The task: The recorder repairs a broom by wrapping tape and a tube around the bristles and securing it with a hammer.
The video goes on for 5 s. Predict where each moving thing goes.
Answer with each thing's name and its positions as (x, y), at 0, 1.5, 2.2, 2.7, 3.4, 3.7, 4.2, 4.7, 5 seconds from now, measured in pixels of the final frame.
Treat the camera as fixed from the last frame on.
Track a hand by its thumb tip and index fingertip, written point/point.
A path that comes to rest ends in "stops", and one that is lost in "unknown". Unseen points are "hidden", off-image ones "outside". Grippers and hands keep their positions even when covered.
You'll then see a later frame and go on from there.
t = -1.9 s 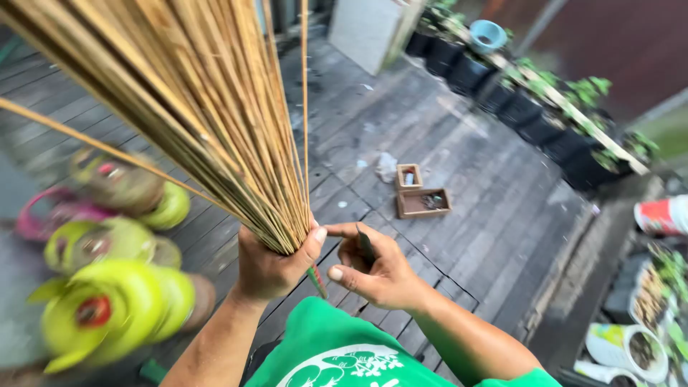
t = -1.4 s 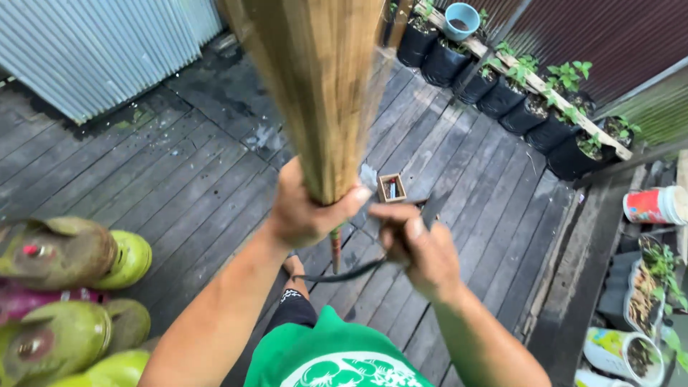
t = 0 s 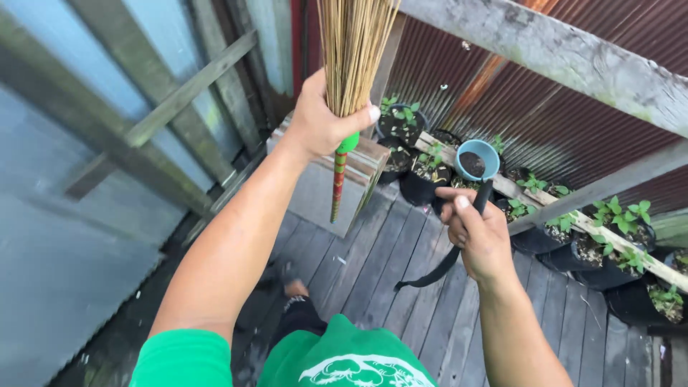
stick broom with green collar: (348, 95) outside outside (402, 26) (407, 38) (411, 43) (408, 49) (401, 47) (399, 49)
black rubber strip: (449, 260) (422, 5) (403, 39) (424, 12) (404, 53) (410, 95) (410, 60) (418, 71) (421, 68)
left hand: (375, 114)/(363, 91) (413, 21)/outside (413, 47)/(413, 28) (408, 63)/(412, 41) (413, 65)/(412, 34) (407, 75)/(413, 45) (411, 75)/(407, 50) (404, 70)/(406, 54) (402, 69)/(405, 49)
right hand: (463, 199)/(443, 192) outside outside (431, 18)/outside (408, 59)/(412, 61) (408, 60)/(425, 51) (405, 66)/(417, 38) (412, 77)/(420, 51) (416, 80)/(425, 73)

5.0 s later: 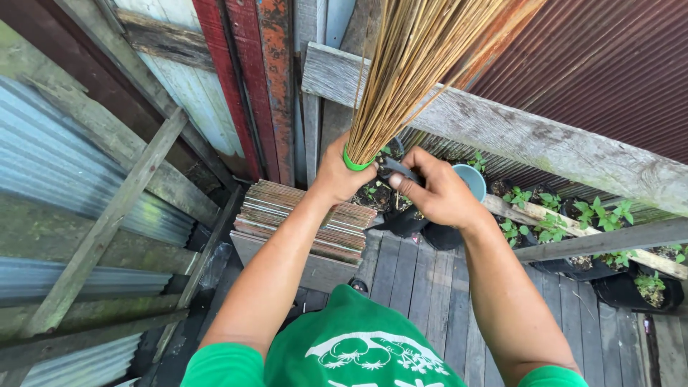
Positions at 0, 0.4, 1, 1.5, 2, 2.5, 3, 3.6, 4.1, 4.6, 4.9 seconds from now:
stick broom with green collar: (367, 141) (369, 139) (373, 135) (382, 136) (376, 136) (395, 144) (406, 178) (427, 194) (438, 228) (453, 315) (457, 308)
black rubber strip: (399, 170) (393, 171) (374, 160) (390, 193) (377, 223) (389, 172) (424, 221) (411, 223) (404, 251) (432, 271) (422, 305)
left hand: (375, 165)/(373, 139) (378, 165)/(373, 134) (386, 167)/(372, 132) (375, 169)/(376, 130) (360, 158)/(378, 133) (371, 164)/(391, 166) (376, 198)/(402, 209) (394, 204)/(424, 233) (395, 238)/(411, 270) (412, 312)/(404, 328) (415, 305)/(427, 320)
right hand: (396, 186)/(405, 176) (395, 191)/(401, 184) (379, 170)/(389, 164) (381, 166)/(393, 163) (378, 166)/(383, 163) (403, 177)/(412, 176) (430, 194)/(435, 188) (440, 212)/(440, 199) (462, 225)/(463, 195) (434, 265)/(418, 244) (410, 270)/(398, 250)

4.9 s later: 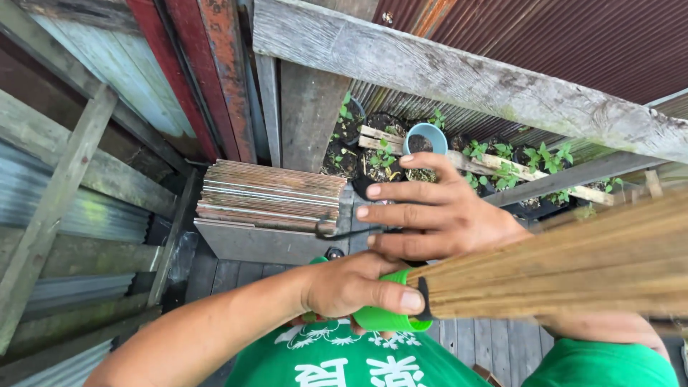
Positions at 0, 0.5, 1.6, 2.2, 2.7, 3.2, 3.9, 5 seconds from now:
stick broom with green collar: (457, 290) (457, 276) (419, 151) (410, 138) (437, 100) (412, 127) (422, 144) (341, 144)
black rubber strip: (421, 296) (428, 289) (412, 175) (298, 212) (328, 209) (372, 203) (392, 231) (385, 192)
left hand: (415, 299)/(427, 306) (418, 296)/(452, 270) (410, 191)/(391, 192) (420, 158)/(398, 139) (411, 158)/(401, 125) (403, 162)/(393, 156) (404, 191)/(410, 159) (362, 172)/(354, 151)
right hand: (402, 261)/(385, 242) (398, 253)/(376, 241) (511, 163)/(501, 128) (338, 131)/(358, 118) (256, 117)/(286, 121) (487, 170)/(466, 169) (494, 202)/(471, 198) (403, 210)/(398, 171)

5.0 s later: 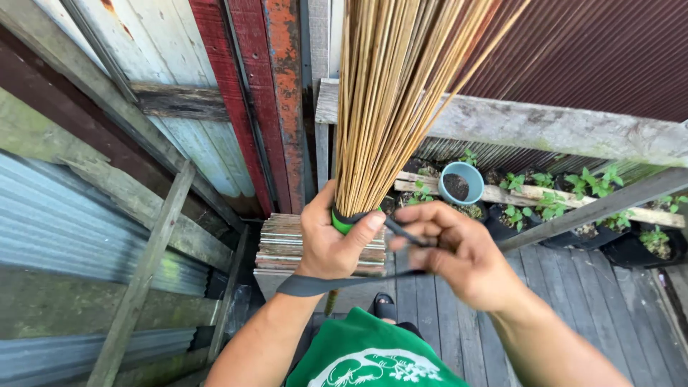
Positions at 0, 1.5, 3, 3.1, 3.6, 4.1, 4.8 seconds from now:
stick broom with green collar: (359, 191) (383, 215) (536, 142) (527, 152) (517, 187) (490, 171) (442, 181)
black rubber strip: (400, 231) (408, 246) (507, 162) (495, 170) (480, 205) (461, 190) (443, 211)
left hand: (378, 214)/(371, 196) (378, 254)/(406, 229) (429, 295)/(397, 198) (478, 254)/(429, 163) (493, 230)/(468, 177) (482, 205)/(457, 163) (453, 214)/(440, 188)
right hand: (417, 247)/(411, 212) (402, 219)/(405, 211) (538, 179)/(503, 148) (524, 193)/(499, 159) (500, 223)/(497, 202) (475, 202)/(484, 174) (465, 215)/(461, 189)

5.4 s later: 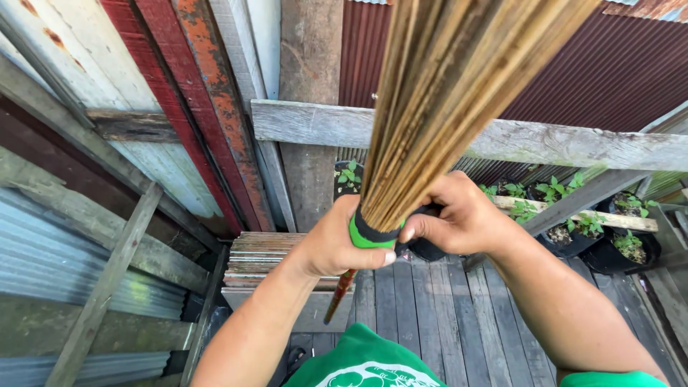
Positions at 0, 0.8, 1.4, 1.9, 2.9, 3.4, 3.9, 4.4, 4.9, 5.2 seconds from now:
stick broom with green collar: (387, 203) (398, 173) (391, 200) (399, 213) (419, 170) (409, 168) (389, 178) (399, 204) (426, 179) (418, 179)
black rubber strip: (377, 232) (391, 200) (387, 228) (387, 239) (399, 192) (395, 196) (381, 206) (385, 233) (405, 204) (388, 199)
left hand: (389, 263)/(400, 228) (417, 218)/(398, 187) (405, 250)/(405, 218) (396, 278)/(405, 255) (410, 230)/(392, 183) (404, 237)/(408, 216) (397, 238)/(402, 211) (391, 275)/(406, 248) (387, 286)/(410, 229) (389, 222)/(369, 173)
right hand: (401, 223)/(395, 203) (392, 214)/(393, 179) (402, 234)/(401, 211) (408, 269)/(397, 211) (393, 216)/(401, 184) (390, 215)/(395, 182) (406, 216)/(411, 215) (406, 233)/(409, 209) (417, 235)/(398, 207) (389, 222)/(397, 198)

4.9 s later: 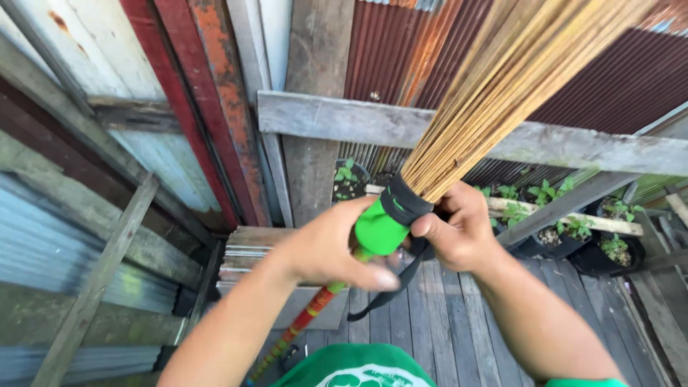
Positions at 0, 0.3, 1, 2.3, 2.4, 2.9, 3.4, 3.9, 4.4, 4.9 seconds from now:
stick broom with green collar: (429, 176) (421, 176) (350, 199) (326, 197) (331, 211) (345, 227) (386, 163) (358, 175) (366, 194) (396, 190)
black rubber strip: (406, 201) (389, 195) (359, 229) (345, 234) (346, 244) (342, 258) (374, 194) (359, 209) (359, 227) (382, 221)
left hand: (388, 285)/(412, 227) (390, 219)/(371, 168) (366, 264)/(366, 238) (350, 251)/(344, 225) (352, 271)/(349, 241) (291, 259)/(378, 255) (412, 272)/(385, 195) (382, 234)/(376, 211) (368, 272)/(386, 236) (367, 248)/(412, 224)
right hand: (418, 233)/(399, 203) (390, 219)/(398, 194) (411, 188)/(403, 179) (397, 242)/(392, 236) (395, 230)/(390, 226) (374, 237)/(353, 205) (384, 205)/(378, 182) (392, 211)/(398, 209) (387, 220)/(397, 214) (396, 242)/(380, 208)

